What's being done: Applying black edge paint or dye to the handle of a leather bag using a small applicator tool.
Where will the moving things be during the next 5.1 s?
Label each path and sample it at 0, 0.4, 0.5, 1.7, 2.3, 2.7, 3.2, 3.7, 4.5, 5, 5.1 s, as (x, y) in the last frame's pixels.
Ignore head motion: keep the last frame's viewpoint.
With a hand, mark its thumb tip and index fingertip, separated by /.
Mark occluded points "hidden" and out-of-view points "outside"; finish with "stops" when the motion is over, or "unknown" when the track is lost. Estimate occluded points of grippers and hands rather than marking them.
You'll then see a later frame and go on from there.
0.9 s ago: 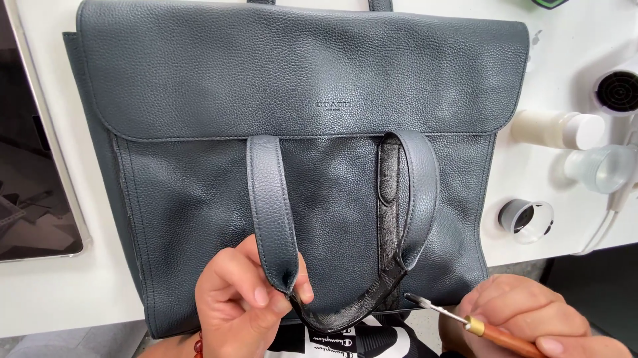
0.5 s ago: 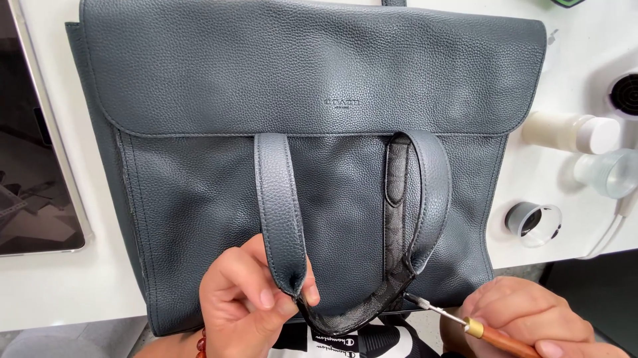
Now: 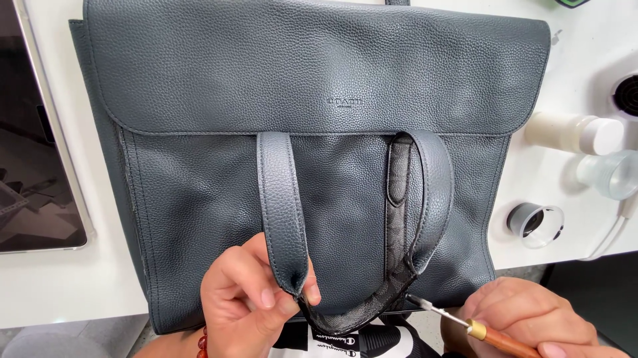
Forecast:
wooden-handled edge paint applicator: (478, 330) (489, 325) (482, 327) (470, 336) (487, 322) (497, 316) (492, 318) (492, 316) (530, 327) (526, 312) (525, 314)
left hand: (289, 303)/(265, 299) (290, 301)/(266, 300) (291, 301)/(266, 299) (287, 301)/(262, 300) (289, 301)/(263, 300) (289, 302)/(265, 301) (290, 300)/(263, 302) (290, 301)/(265, 302) (296, 302)/(269, 302) (302, 298)/(273, 300) (302, 296)/(274, 298)
right hand: (509, 339)/(514, 326) (514, 340)/(549, 333) (501, 338)/(536, 332) (518, 356)/(502, 338) (528, 340)/(529, 326) (542, 344)/(539, 323) (556, 348)/(557, 329) (562, 357)/(564, 327) (608, 342)/(588, 330) outside/(622, 317) outside/(618, 320)

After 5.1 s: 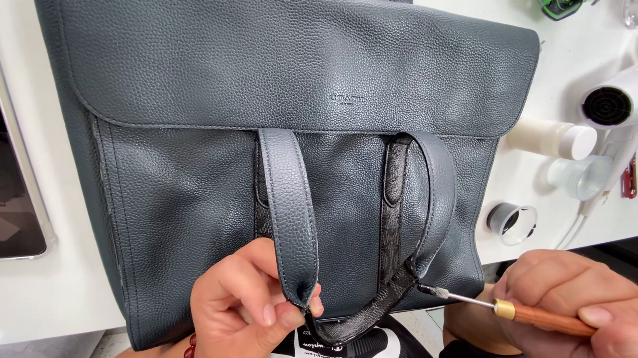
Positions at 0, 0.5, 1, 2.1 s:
wooden-handled edge paint applicator: (505, 309) (515, 308) (515, 310) (523, 290)
right hand: (613, 318)/(587, 311) (610, 306)/(597, 312) (596, 310)/(593, 314) (637, 290)/(609, 285)

